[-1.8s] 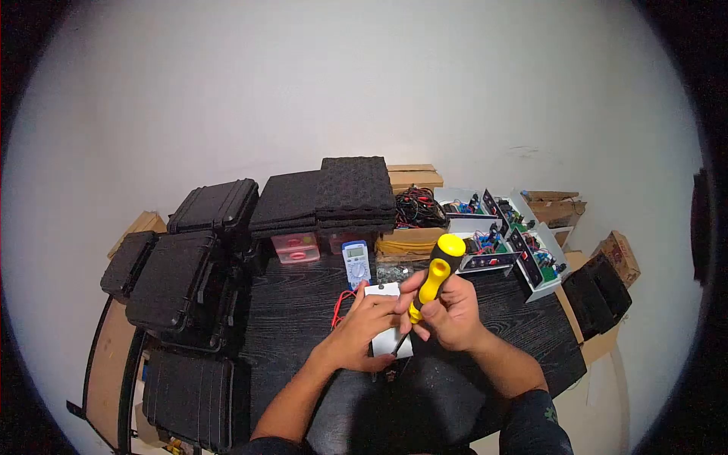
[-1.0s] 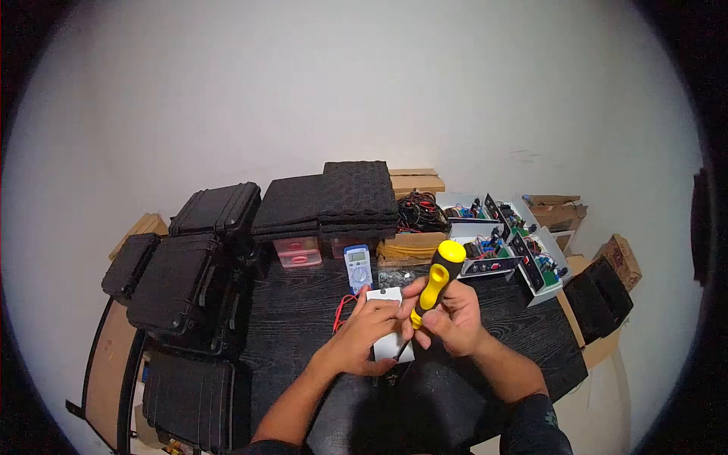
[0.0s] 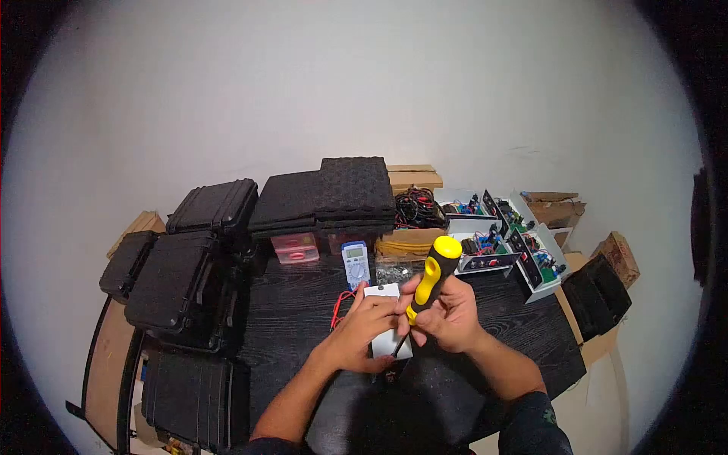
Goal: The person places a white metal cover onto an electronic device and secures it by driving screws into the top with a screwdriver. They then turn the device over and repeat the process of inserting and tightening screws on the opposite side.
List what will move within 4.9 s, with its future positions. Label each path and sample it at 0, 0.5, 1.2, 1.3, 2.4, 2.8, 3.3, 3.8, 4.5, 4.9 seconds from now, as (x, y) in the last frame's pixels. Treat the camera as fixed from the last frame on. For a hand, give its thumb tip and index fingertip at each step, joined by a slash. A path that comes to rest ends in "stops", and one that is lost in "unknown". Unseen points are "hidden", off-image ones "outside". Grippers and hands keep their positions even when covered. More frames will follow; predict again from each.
yellow and black screwdriver: (420, 299) (410, 300) (422, 298) (422, 299) (408, 302) (408, 303) (400, 296) (388, 300) (387, 303) (393, 299)
left hand: (385, 362)/(395, 334) (383, 365)/(396, 328) (387, 363)/(403, 327) (386, 362)/(402, 326) (388, 354)/(402, 317) (390, 354)/(403, 309) (390, 353)/(403, 310) (389, 358)/(402, 319) stops
right hand: (421, 316)/(402, 286) (412, 314)/(394, 280) (426, 310)/(406, 279) (424, 313)/(406, 280) (394, 321)/(385, 289) (395, 325)/(386, 289) (403, 312)/(383, 288) (386, 320)/(378, 287) (389, 320)/(376, 295) (393, 313)/(378, 291)

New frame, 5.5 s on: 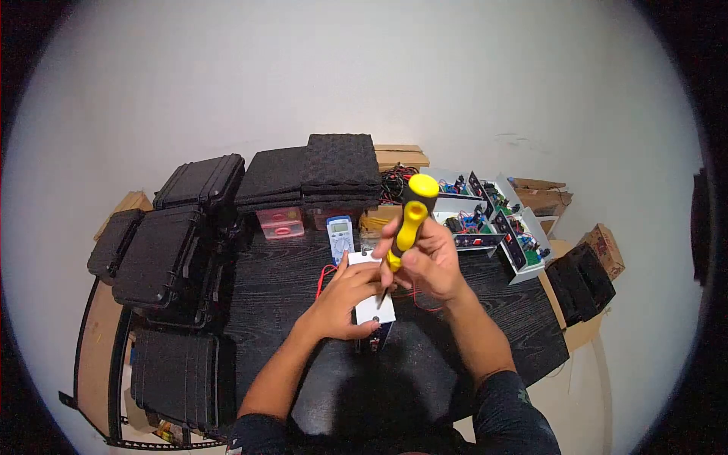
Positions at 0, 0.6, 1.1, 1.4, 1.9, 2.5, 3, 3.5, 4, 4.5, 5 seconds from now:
yellow and black screwdriver: (400, 246) (422, 255) (424, 267) stops
electronic device with white metal cover: (371, 295) (371, 294) (373, 293) (397, 293) (370, 319) (359, 330) (360, 332) (357, 330) (351, 302) stops
small black screw: (375, 320) (375, 320) (375, 320) (414, 313) hidden hidden hidden hidden hidden hidden hidden
left hand: (374, 327)/(388, 292) (373, 326)/(393, 287) (378, 327)/(387, 269) (384, 342)/(374, 258) (360, 357)/(385, 281) (355, 364)/(383, 303) (364, 327)/(359, 285) (360, 312)/(360, 282) (323, 311)/(366, 285) (350, 322)/(375, 302) (345, 311)/(373, 301)
right hand: (404, 253)/(382, 226) (418, 258)/(423, 236) (418, 268)/(426, 252) (412, 257)/(407, 253) (407, 277)/(402, 285) (394, 293)/(380, 294) (371, 347)/(362, 297) (367, 363)/(344, 312) (364, 349)/(363, 262) (358, 349)/(367, 260) (358, 344)/(366, 261)

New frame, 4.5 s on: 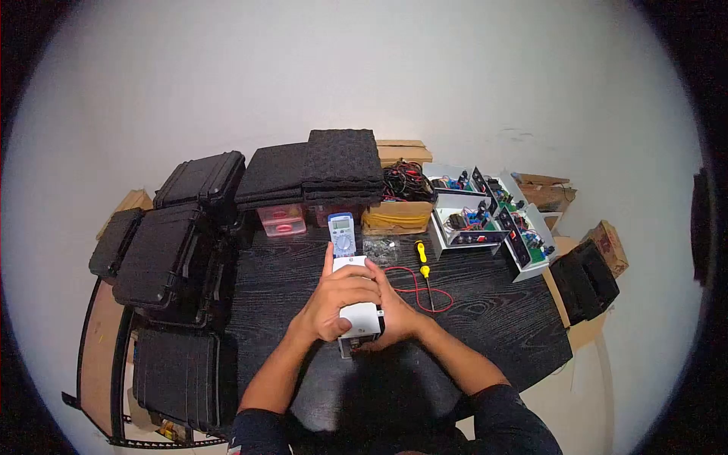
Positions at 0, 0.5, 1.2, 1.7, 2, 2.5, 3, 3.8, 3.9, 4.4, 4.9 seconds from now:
small black screw: hidden hidden hidden hidden hidden (381, 294) (362, 327) (363, 327) (364, 327) (364, 327) hidden
left hand: (351, 323)/(377, 301) (346, 312)/(375, 301) (370, 342)/(381, 305) (367, 345)/(385, 312) (369, 342)/(384, 312) (371, 342)/(383, 312) (369, 347)/(384, 309) (373, 343)/(384, 309) stops
right hand: (360, 349)/(369, 258) (360, 344)/(368, 259) (378, 241)/(377, 236) (372, 245)/(373, 241) (369, 243)/(371, 238) (390, 297)/(382, 287) (377, 333)/(368, 326) (369, 333)/(369, 323) (367, 334)/(368, 323) (373, 336)/(368, 324) (374, 333)/(364, 321)

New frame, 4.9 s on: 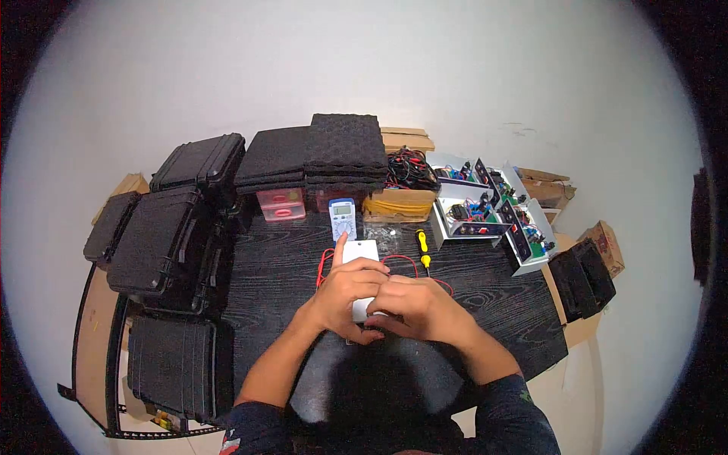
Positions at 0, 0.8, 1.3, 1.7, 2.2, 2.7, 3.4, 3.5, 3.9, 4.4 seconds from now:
small black screw: hidden hidden hidden hidden hidden hidden (371, 205) (374, 199) (355, 244) (359, 244)
left hand: (377, 333)/(385, 298) (376, 334)/(387, 299) (373, 340)/(390, 301) (373, 338)/(391, 299) (380, 311)/(387, 271) (363, 229)/(381, 244) (350, 219)/(380, 244) (347, 218)/(378, 244) (337, 213)/(376, 240) (340, 214)/(379, 238)
right hand: (378, 322)/(369, 310) (374, 321)/(374, 310) (383, 227)/(390, 227) (367, 240)/(367, 235) (374, 244)/(370, 241) (367, 238)/(369, 234) (373, 211)/(371, 210) (377, 204)/(375, 202) (359, 245)/(362, 235) (367, 248)/(362, 237)

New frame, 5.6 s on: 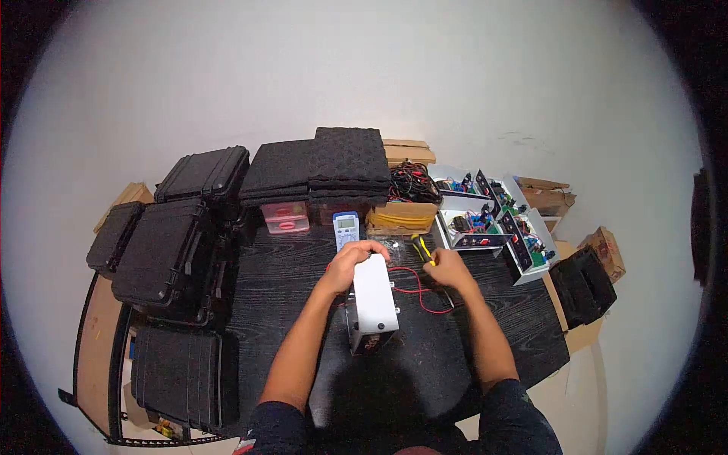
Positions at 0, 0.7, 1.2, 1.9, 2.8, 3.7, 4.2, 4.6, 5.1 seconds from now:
yellow and black screwdriver: (432, 264) (391, 187) (385, 190) (397, 192) (420, 196) (399, 201) (400, 198) stops
left hand: (365, 256)/(385, 260) (368, 255)/(387, 260) (364, 244)/(387, 256) (370, 241)/(392, 257) (385, 322)/(401, 297) (389, 328)/(405, 307) stops
right hand: (428, 265)/(434, 262) (393, 193)/(387, 177) (374, 201)/(375, 179) (380, 201)/(381, 182) (395, 203)/(394, 186) (385, 207)/(387, 186) (387, 204)/(386, 187) (389, 203)/(388, 187) (384, 208)/(394, 186)

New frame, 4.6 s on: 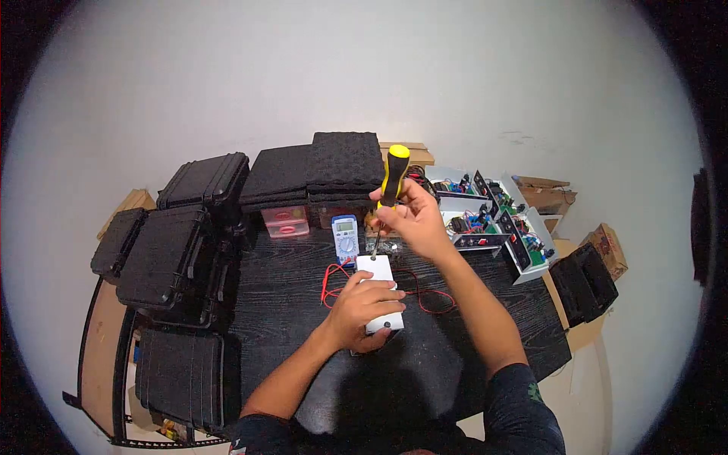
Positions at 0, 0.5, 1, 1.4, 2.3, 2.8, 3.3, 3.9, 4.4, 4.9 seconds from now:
yellow and black screwdriver: (387, 201) (393, 203) (394, 205) (440, 237) (442, 284) stops
right hand: (382, 206)/(381, 190) (377, 211)/(387, 189) (383, 206)/(384, 191) (444, 230)/(424, 220) (451, 288)/(430, 265) (443, 293)/(422, 267) (437, 298)/(431, 270) (432, 301)/(429, 268) (434, 301)/(429, 269) (428, 311)/(435, 272)

